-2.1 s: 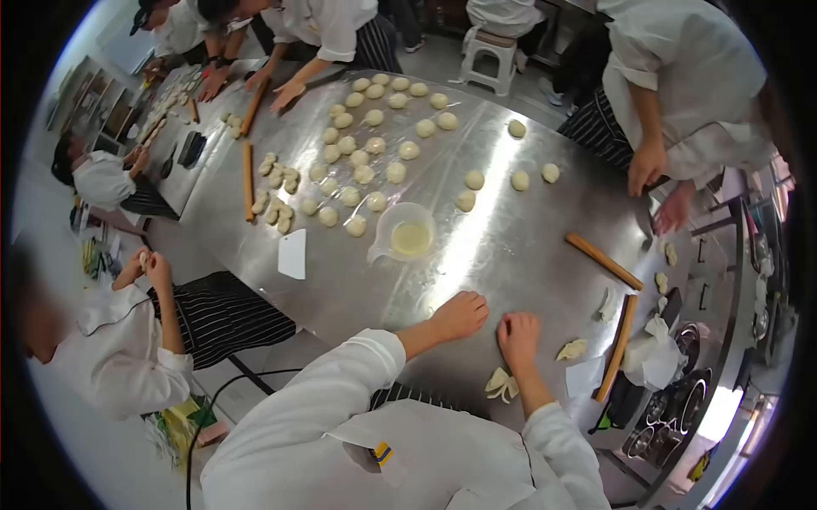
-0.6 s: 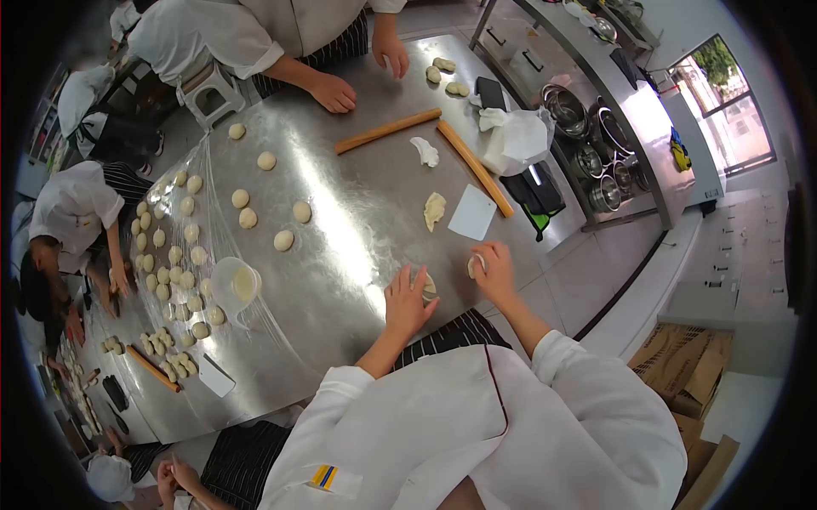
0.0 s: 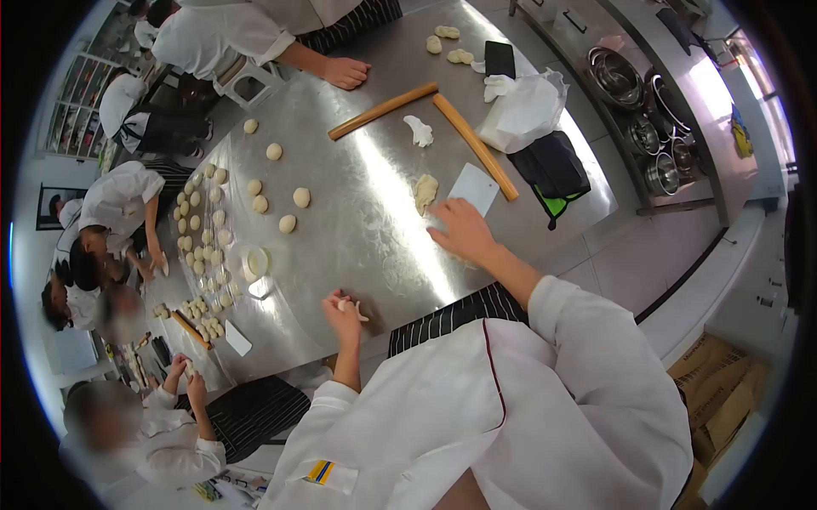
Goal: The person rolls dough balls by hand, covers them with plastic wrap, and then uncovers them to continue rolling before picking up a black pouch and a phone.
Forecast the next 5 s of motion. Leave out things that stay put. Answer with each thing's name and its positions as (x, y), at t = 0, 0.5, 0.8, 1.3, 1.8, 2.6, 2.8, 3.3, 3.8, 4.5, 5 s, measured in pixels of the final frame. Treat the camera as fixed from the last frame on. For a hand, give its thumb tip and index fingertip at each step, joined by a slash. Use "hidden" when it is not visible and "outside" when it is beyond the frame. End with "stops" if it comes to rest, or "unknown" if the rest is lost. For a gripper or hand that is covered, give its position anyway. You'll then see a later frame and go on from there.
piece of dough: (351, 309) (347, 326) hidden hidden hidden (349, 306) (341, 285) (339, 286) hidden hidden hidden
piece of dough: (425, 191) (398, 255) hidden hidden hidden (390, 274) (369, 240) (392, 242) hidden hidden hidden
left hand: (352, 294)/(348, 291) (319, 307)/(331, 315) (337, 293)/(319, 280) (330, 279)/(312, 264) (368, 314)/(341, 295) (370, 319)/(348, 298) (352, 276)/(330, 257) (352, 288)/(343, 285) (310, 282)/(304, 282) (342, 284)/(336, 281) (347, 266)/(342, 261)
right hand: (433, 236)/(430, 214) (388, 244)/(406, 249) (377, 272)/(382, 262) (359, 262)/(350, 238) (378, 312)/(367, 284) (385, 307)/(376, 281) (346, 258)/(341, 231) (378, 267)/(375, 258) (378, 244)/(376, 234) (387, 274)/(389, 258) (362, 264)/(367, 254)

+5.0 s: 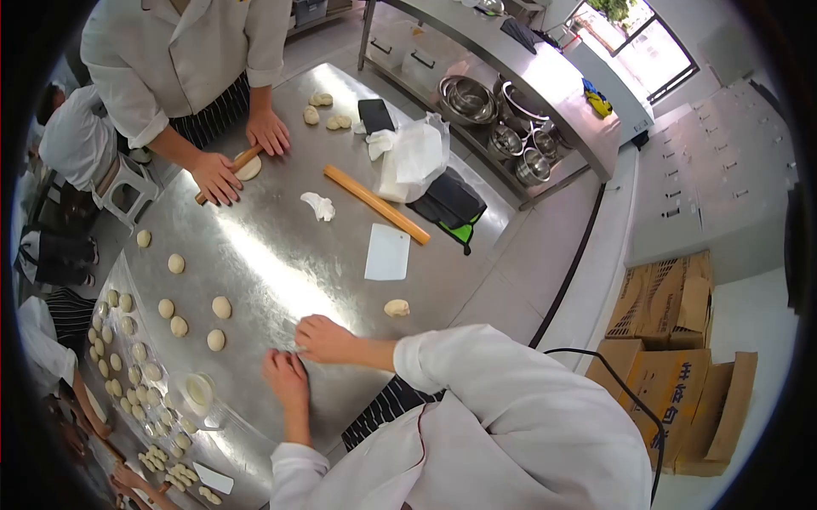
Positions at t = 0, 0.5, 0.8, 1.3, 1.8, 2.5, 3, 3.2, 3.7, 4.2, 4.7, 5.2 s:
piece of dough: hidden (278, 385) hidden hidden hidden hidden hidden hidden (290, 400) (297, 398) (200, 333) (196, 317)
piece of dough: hidden hidden hidden hidden hidden hidden hidden hidden (338, 336) (348, 342) (207, 283) (197, 287)
left hand: (295, 363)/(288, 361) (286, 377)/(280, 377) (293, 367)/(286, 368) (290, 385)/(285, 387) (309, 380)/(302, 379) (311, 384)/(307, 385) (302, 380)/(297, 379) (319, 384)/(313, 381) (299, 387)/(294, 384) (308, 398)/(294, 388) (199, 336)/(185, 329) (264, 366)/(254, 363)
right hand: (310, 355)/(312, 344) (325, 344)/(326, 332) (314, 347)/(317, 339) (333, 341)/(332, 333) (326, 354)/(326, 347) (334, 362)/(333, 355) (318, 349)/(321, 345) (329, 356)/(330, 352) (331, 346)/(330, 343) (346, 360)/(336, 355) (194, 307)/(185, 288) (375, 297)/(373, 285)

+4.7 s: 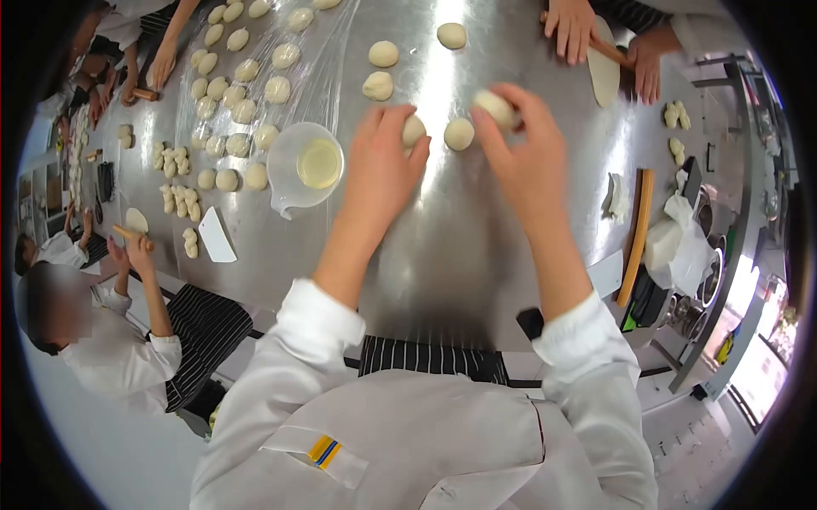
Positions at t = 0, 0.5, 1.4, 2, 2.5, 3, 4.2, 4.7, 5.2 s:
clear plastic measuring jug: (306, 166) (306, 166) (306, 166) (306, 166) (306, 166) (305, 163) (466, 259) stops
sheet of plastic wrap: (255, 96) (255, 96) (255, 96) (255, 96) (255, 96) (255, 96) (255, 96) (250, 112) (231, 120)
piece of dough: (411, 130) (413, 104) stops
piece of dough: (495, 110) (453, 83) stops
small dough lump: (559, 317) (559, 316) (542, 300) (524, 282) (507, 265) (523, 284) (554, 275) (555, 268) (555, 261)
left hand: (423, 143)/(412, 114) (442, 244)/(436, 230) (416, 292)/(411, 288) (416, 295)/(409, 294) (418, 294)/(412, 292) (297, 213)/(272, 198) (434, 288)/(425, 272) (327, 249)/(312, 247) (320, 240)/(312, 234)
right hand: (479, 126)/(492, 94) (571, 303)/(582, 297) (527, 295)/(535, 290) (470, 284)/(472, 275) (490, 274)/(493, 260) (507, 283)/(515, 270) (538, 272)/(544, 265) (554, 251)/(557, 248) (550, 258)/(564, 242)

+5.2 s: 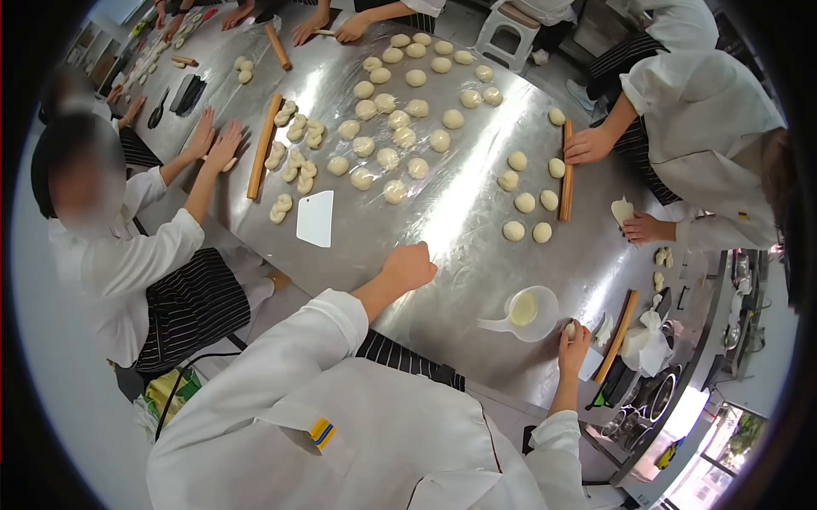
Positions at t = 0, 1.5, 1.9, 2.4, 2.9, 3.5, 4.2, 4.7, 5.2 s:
sheet of plastic wrap: (415, 140) (402, 143) (400, 145) (400, 143) (399, 142) (398, 141) (400, 143) stops
small dough lump: (571, 331) (376, 223) stops
dough ball: (394, 191) (394, 191) (392, 194) (445, 270) stops
dough ball: (417, 168) (417, 168) (417, 168) (417, 168) (459, 228) stops
dough ball: (388, 158) (388, 158) (388, 158) (388, 158) (388, 158) (396, 196) (435, 251) (463, 290) (462, 288)
dough ball: (439, 140) (439, 140) (439, 140) (439, 140) (439, 140) (439, 140) (436, 138) (452, 118) (452, 118)
left hand: (427, 264)/(418, 258) (413, 265)/(405, 267) stops
right hand: (567, 329)/(578, 320) (379, 232)/(379, 209) (392, 200)/(387, 183) (429, 229)/(443, 201) (450, 229)/(455, 213) (400, 204)/(393, 190) (433, 147)/(439, 128) (462, 298)/(474, 273) (493, 227)/(494, 215)

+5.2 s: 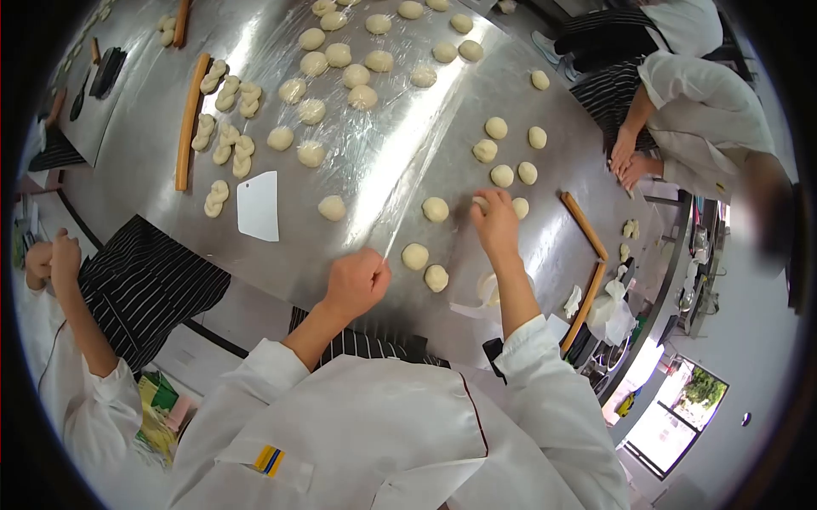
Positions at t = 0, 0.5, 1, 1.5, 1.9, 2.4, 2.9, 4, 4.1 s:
dough ball: (480, 204) (357, 177) stops
dough ball: (423, 75) (423, 75) (423, 75) (423, 75) (423, 75) (422, 75) (403, 307) stops
dough ball: (485, 150) (483, 151) (381, 145) stops
dough ball: (495, 127) (495, 127) (495, 127) (481, 127) (382, 119) (411, 93) stops
right hand: (470, 208)/(471, 193) (458, 164)/(464, 140) (381, 150)/(378, 133) (473, 129)/(477, 116) (382, 123)/(378, 104) (415, 82)/(423, 66) (404, 323)/(401, 299) (478, 162)/(491, 138) (491, 178)/(502, 157)

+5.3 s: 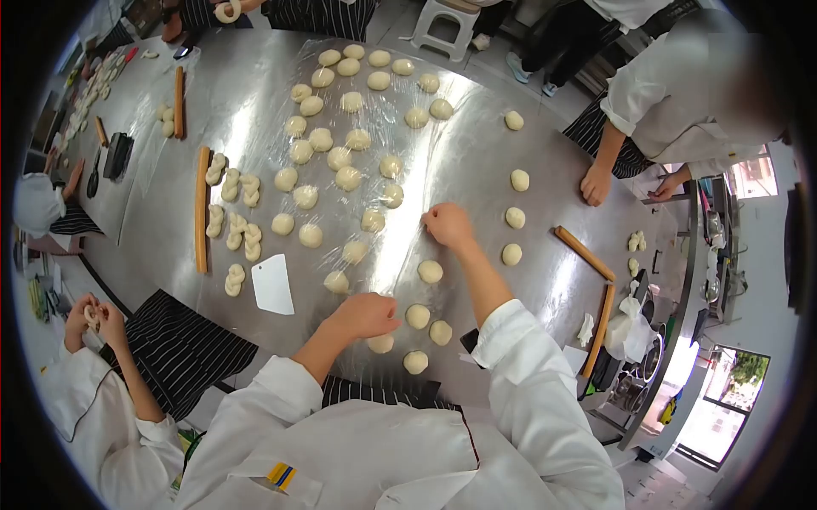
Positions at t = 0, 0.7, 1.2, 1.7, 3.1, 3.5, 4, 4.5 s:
sheet of plastic wrap: (357, 191) (379, 154) (379, 148) (379, 140) (382, 141) (381, 153) (380, 177) (366, 189)
left hand: (396, 317)/(389, 310) (442, 226)/(439, 196) (452, 173)/(445, 142) (466, 160)/(460, 133) (467, 164)/(467, 138) (467, 167)/(469, 141) (394, 304)/(397, 287) (373, 357)/(371, 325)
right hand: (427, 218)/(428, 224) (462, 112)/(458, 122) (463, 107)/(461, 117) (471, 95)/(476, 79) (471, 88)/(485, 74) (467, 119)/(470, 102) (476, 117)/(478, 102) (383, 351)/(384, 328)

